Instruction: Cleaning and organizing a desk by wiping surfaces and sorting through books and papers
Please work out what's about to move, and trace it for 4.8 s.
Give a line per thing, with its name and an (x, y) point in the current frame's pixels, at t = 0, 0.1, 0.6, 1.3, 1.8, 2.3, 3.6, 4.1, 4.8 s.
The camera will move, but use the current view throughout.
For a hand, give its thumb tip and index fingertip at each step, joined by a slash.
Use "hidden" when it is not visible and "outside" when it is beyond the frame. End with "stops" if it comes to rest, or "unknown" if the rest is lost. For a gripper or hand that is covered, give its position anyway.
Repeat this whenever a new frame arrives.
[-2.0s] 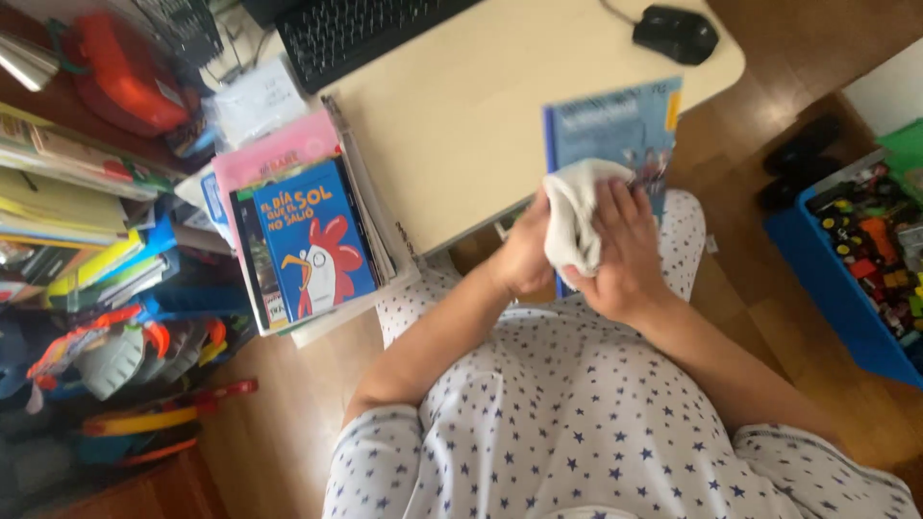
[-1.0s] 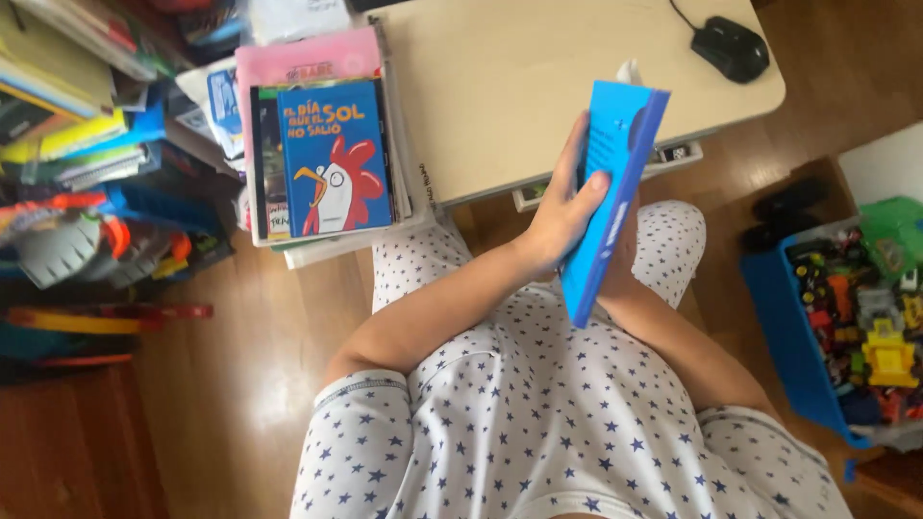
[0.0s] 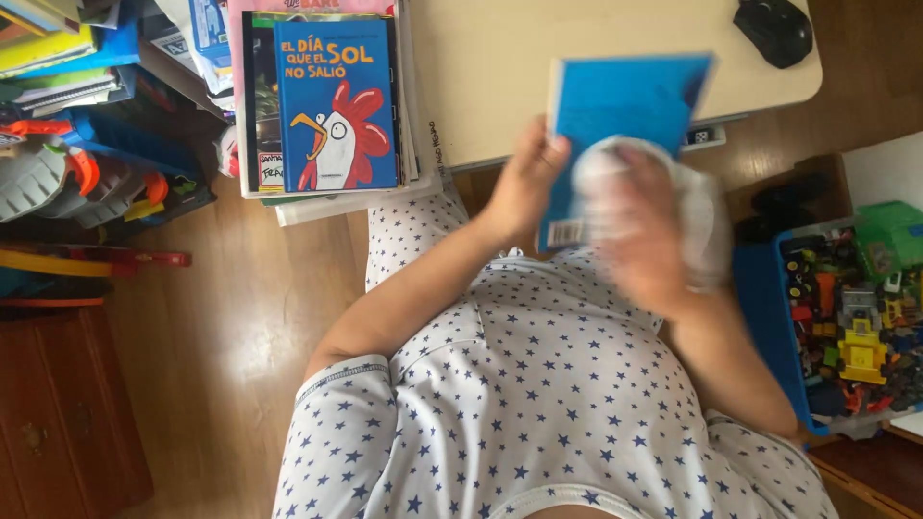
blue book with dark blue spine: (626, 137) (636, 128) (406, 104) (340, 116) (418, 0) stops
white cleaning cloth: (656, 209) (651, 183) (595, 83) outside (627, 57) outside outside (805, 3) outside
black wired mouse: (774, 29) (774, 29) (774, 29) (774, 29) (848, 41) outside outside outside outside
left hand: (557, 137)/(572, 129) (565, 150)/(582, 133) (340, 103)/(358, 91) (398, 114)/(377, 75) (788, 72)/(876, 15) outside outside outside outside
right hand: (667, 209)/(684, 151) (547, 214)/(555, 170) (587, 100)/(595, 89) outside (603, 79)/(606, 44) outside outside (777, 22)/(778, 7) (734, 15)/outside

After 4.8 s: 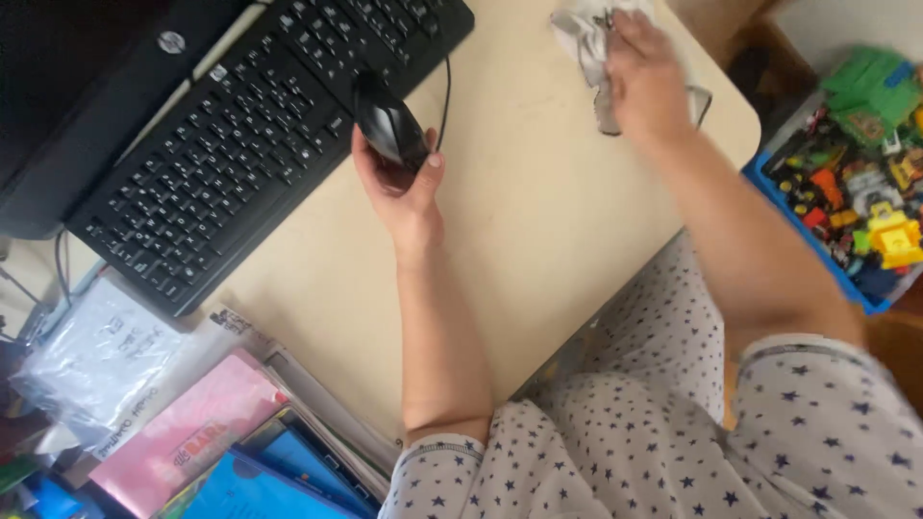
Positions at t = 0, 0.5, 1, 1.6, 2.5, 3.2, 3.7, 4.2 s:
white cleaning cloth: (613, 65) (561, 153) (588, 149) (616, 128) (507, 218) (700, 180) (693, 177) (652, 188)
black wired mouse: (388, 123) (388, 116) (396, 117) (380, 128) (391, 140) (405, 125) (631, 88) hidden
left hand: (438, 155)/(367, 117) (437, 152)/(371, 113) (441, 153)/(372, 116) (431, 163)/(364, 128) (438, 166)/(370, 130) (451, 156)/(378, 114) (588, 112)/(621, 51) unknown
right hand: (557, 149)/(548, 125) (550, 165)/(546, 159) (684, 88)/(696, 44) (578, 132)/(579, 118) (482, 222)/(468, 189) (646, 213)/(656, 164) (714, 175)/(720, 174) (624, 198)/(632, 183)

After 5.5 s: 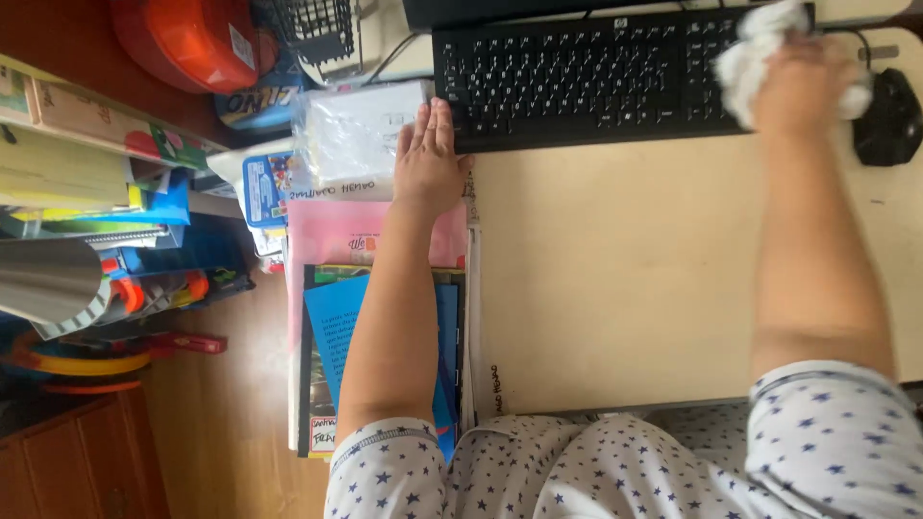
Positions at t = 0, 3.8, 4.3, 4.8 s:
left hand: (468, 159)/(438, 102) (478, 152)/(428, 85) stops

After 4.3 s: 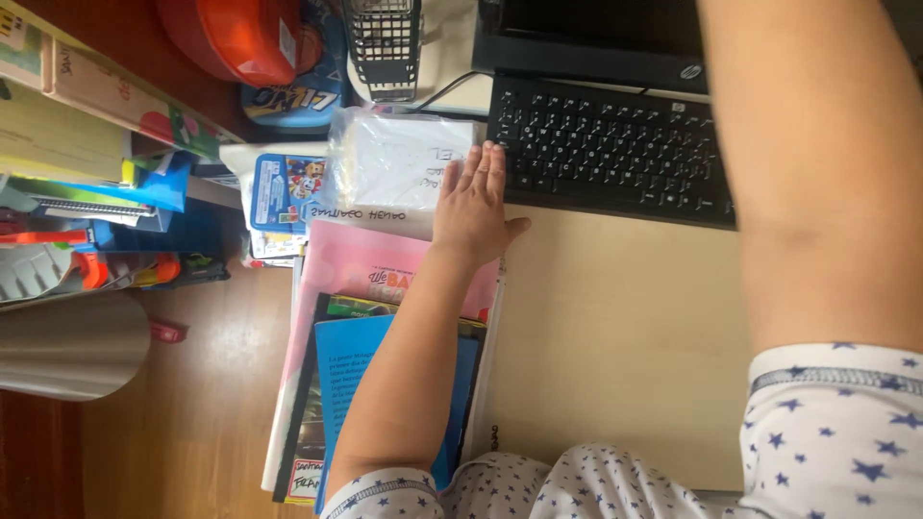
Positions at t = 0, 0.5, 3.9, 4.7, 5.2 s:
white cleaning cloth: hidden hidden (785, 100) (769, 117) (814, 235)
left hand: (527, 223)/(492, 144) (528, 217)/(490, 140) (535, 220)/(502, 141) (537, 216)/(512, 136) (533, 216)/(513, 133)

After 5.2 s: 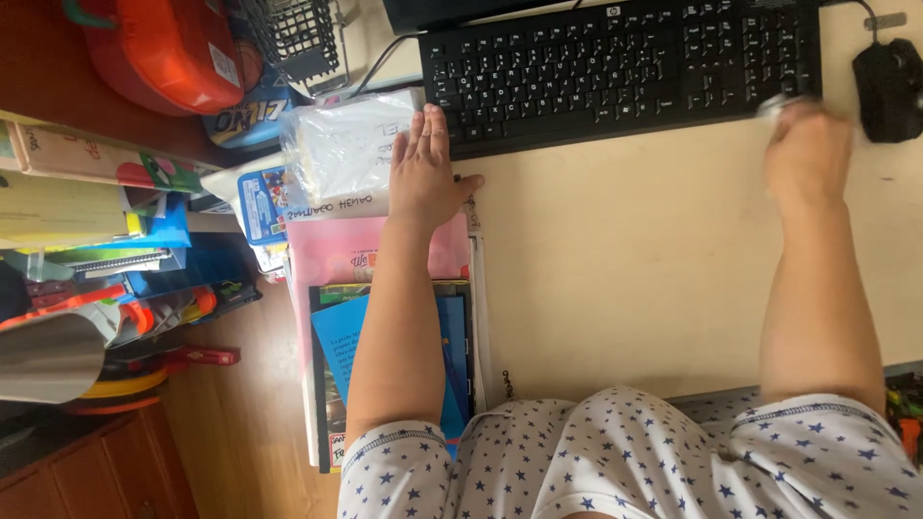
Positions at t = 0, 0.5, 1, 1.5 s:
white cleaning cloth: (779, 108) (705, 63) (645, 101) (499, 102)
left hand: (479, 178)/(432, 106) (480, 180)/(430, 110) (470, 184)/(432, 114) (443, 159)/(412, 105)
right hand: (792, 126)/(784, 124) (648, 62)/(653, 40) (654, 76)/(644, 73) (449, 128)/(441, 93)

